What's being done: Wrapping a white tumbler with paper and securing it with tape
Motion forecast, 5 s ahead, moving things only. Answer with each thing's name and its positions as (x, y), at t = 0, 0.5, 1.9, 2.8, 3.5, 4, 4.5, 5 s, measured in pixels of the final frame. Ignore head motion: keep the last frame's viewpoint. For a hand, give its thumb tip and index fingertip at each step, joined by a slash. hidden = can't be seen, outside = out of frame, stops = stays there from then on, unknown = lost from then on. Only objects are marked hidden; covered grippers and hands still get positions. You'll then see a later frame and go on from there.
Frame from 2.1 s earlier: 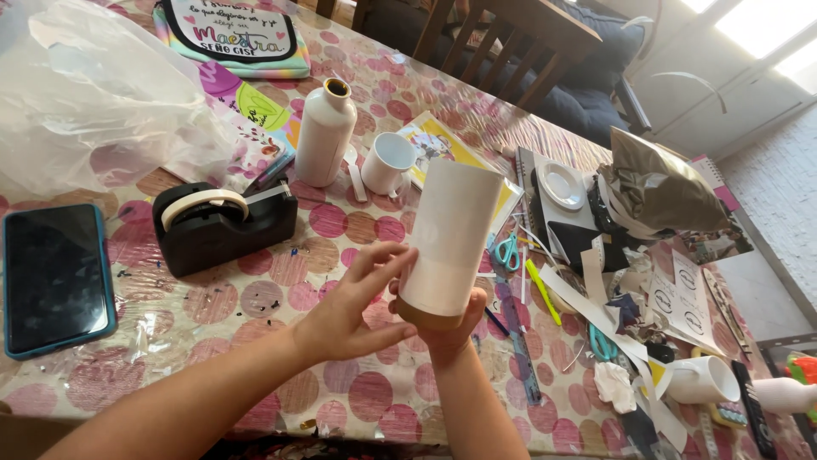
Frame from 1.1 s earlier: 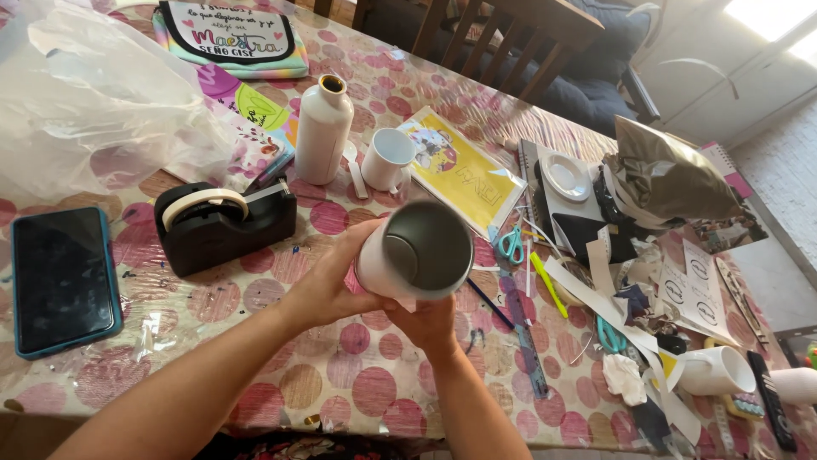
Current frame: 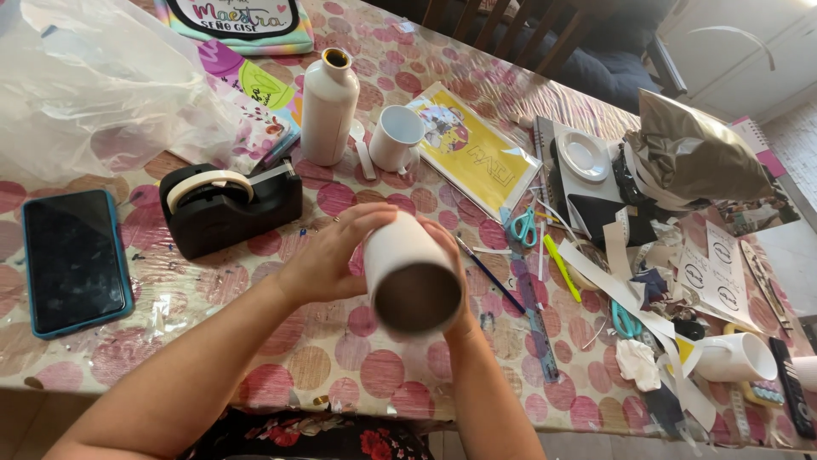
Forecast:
white paper-wrapped tumbler: (411, 272) (401, 222) (405, 217) (382, 232) (388, 267) (363, 239) (355, 231) (351, 231)
left hand: (393, 281)/(397, 217) (387, 284)/(381, 205) (231, 223)/(247, 167) (373, 198)/(363, 190) (340, 256)/(355, 259) (334, 264)/(372, 255) (333, 286)/(366, 266) (336, 298)/(365, 278)
right hand: (399, 271)/(428, 228) (386, 285)/(408, 230) (298, 142)/(302, 147) (388, 312)/(460, 233) (419, 306)/(473, 226) (367, 277)/(367, 275) (352, 276)/(356, 282) (340, 268)/(354, 287)

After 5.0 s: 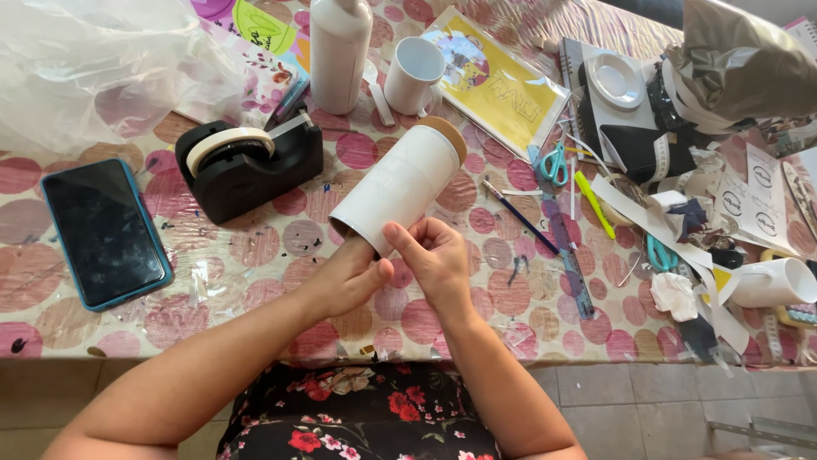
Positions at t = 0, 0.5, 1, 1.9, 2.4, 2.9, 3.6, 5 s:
white paper-wrapped tumbler: (400, 188) (408, 197) (401, 235) (390, 195) (390, 195) (390, 195) (423, 231) (434, 245)
strip of tape: hidden hidden hidden (323, 113) (312, 116) (354, 105) (459, 239) hidden
left hand: (390, 260)/(412, 237) (362, 219)/(401, 200) (363, 202)/(408, 226) (282, 150)/(292, 114) (283, 142)/(287, 142) (326, 167)/(339, 137) (386, 278)/(400, 207) (394, 303)/(428, 234)
right hand: (386, 227)/(401, 246) (390, 240)/(410, 250) (431, 231)/(446, 220) (337, 103)/(343, 111) (319, 113)/(322, 119) (381, 119)/(373, 122) (465, 244)/(485, 198) (433, 269)/(459, 266)

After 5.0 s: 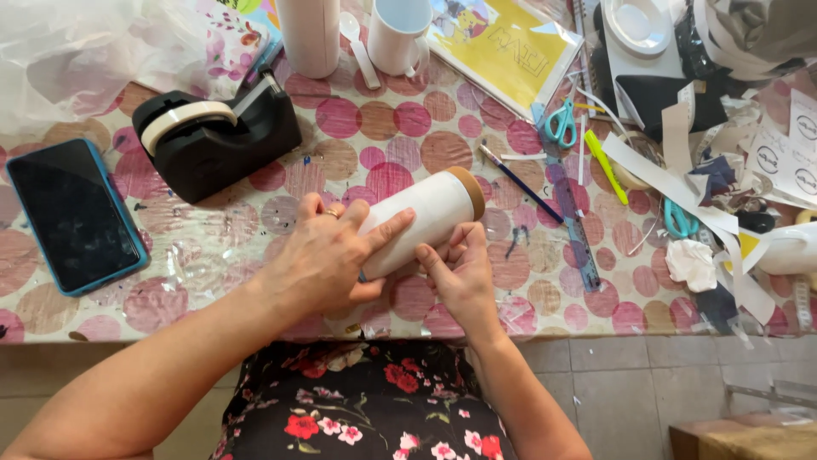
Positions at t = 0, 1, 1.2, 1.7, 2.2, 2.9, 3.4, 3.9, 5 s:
white paper-wrapped tumbler: (415, 222) (377, 225) (377, 225) (377, 225) (377, 225) (445, 212) (445, 209) (441, 210) (419, 203)
strip of tape: hidden hidden hidden (293, 82) (399, 74) (454, 218) (451, 216) (446, 219) hidden
left hand: (378, 283)/(412, 209) (248, 174)/(193, 101) (204, 170)/(165, 98) (240, 154)/(236, 99) (343, 183)/(348, 132) (426, 267)/(440, 209) (426, 262)/(438, 217) (423, 263)/(451, 218) (418, 253)/(405, 167)
right hand: (422, 246)/(450, 242) (285, 105)/(270, 93) (236, 87)/(242, 89) (304, 78)/(307, 78) (412, 82)/(398, 59) (460, 220)/(460, 232) (457, 219)/(460, 237) (455, 221)/(454, 237) (439, 193)/(462, 189)

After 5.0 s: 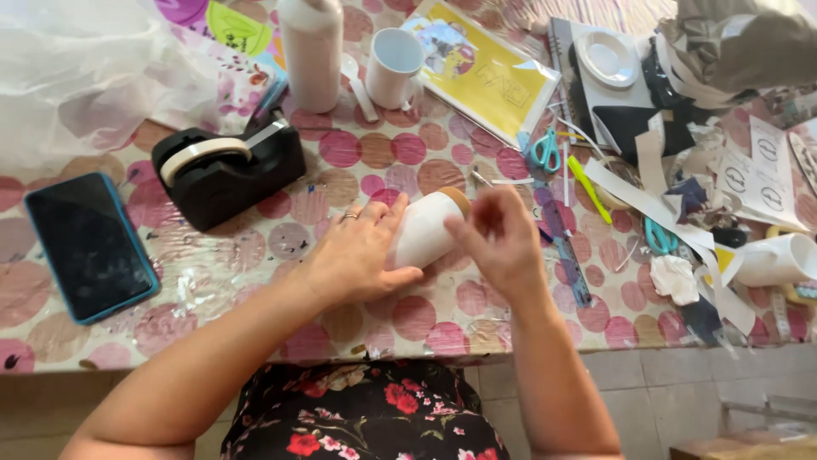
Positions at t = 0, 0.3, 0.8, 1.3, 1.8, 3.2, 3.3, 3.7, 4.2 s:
white paper-wrapped tumbler: (416, 233) (395, 247) (395, 247) (395, 247) (438, 236) (403, 249) stops
strip of tape: hidden hidden (289, 121) (404, 112) (470, 224) (446, 218) (442, 219) (435, 215) (435, 215)
left hand: (417, 279)/(402, 200) (252, 197)/(218, 138) (231, 194)/(240, 143) (372, 207)/(370, 161) (431, 275)/(430, 203) (419, 250)/(405, 196) (421, 256)/(408, 197) (415, 260)/(416, 199) (416, 261)/(430, 204)
right hand: (435, 223)/(456, 219) (261, 126)/(262, 122) (296, 113)/(305, 116) (423, 127)/(411, 103) (477, 229)/(488, 227) (457, 225)/(458, 227) (451, 220)/(451, 223) (444, 217)/(444, 221) (442, 218)/(443, 222)

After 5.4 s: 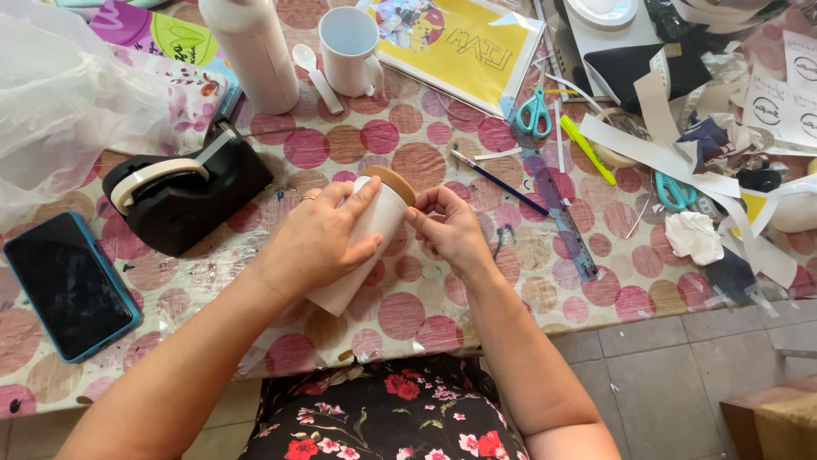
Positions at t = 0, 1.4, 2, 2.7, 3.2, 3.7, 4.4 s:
white paper-wrapped tumbler: (364, 238) (323, 261) (347, 226) (344, 232) (340, 232) (341, 233) (319, 249)
left hand: (379, 236)/(378, 177) (200, 204)/(187, 158) (359, 245)/(351, 160) (364, 252)/(338, 179) (361, 254)/(347, 187) (360, 253)/(355, 186) (337, 238)/(327, 182)
right hand: (403, 210)/(413, 208) (263, 115)/(265, 113) (420, 141)/(419, 134) (380, 192)/(382, 194) (370, 195)/(375, 198) (373, 193)/(383, 197) (372, 200)/(367, 177)

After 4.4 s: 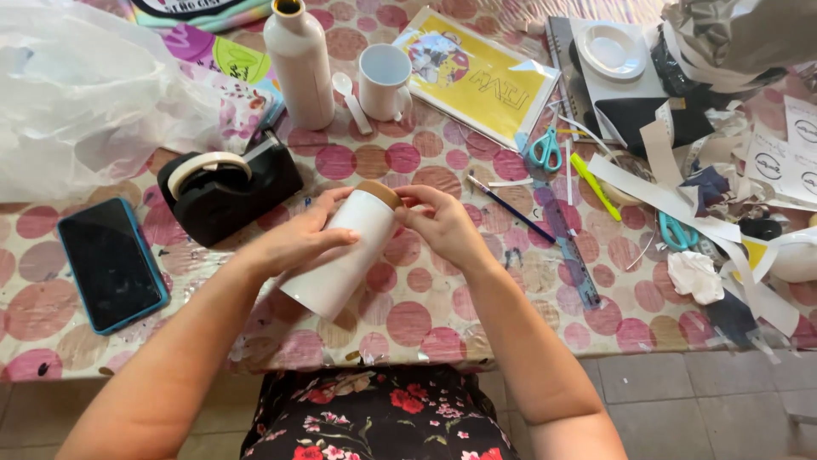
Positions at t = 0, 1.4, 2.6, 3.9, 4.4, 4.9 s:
white paper-wrapped tumbler: (342, 250) (324, 249) (362, 241) (355, 244) (333, 259) (333, 259)
strip of tape: hidden (274, 142) (387, 212) hidden hidden hidden
left hand: (362, 238)/(355, 191) (220, 200)/(227, 161) (376, 256)/(372, 205) (364, 246)/(371, 198) (189, 201)/(165, 156) (215, 197)/(223, 159)
right hand: (395, 211)/(391, 190) (286, 141)/(299, 139) (395, 215)/(400, 219) (412, 213)/(429, 206) (295, 179)/(291, 171) (254, 131)/(278, 139)

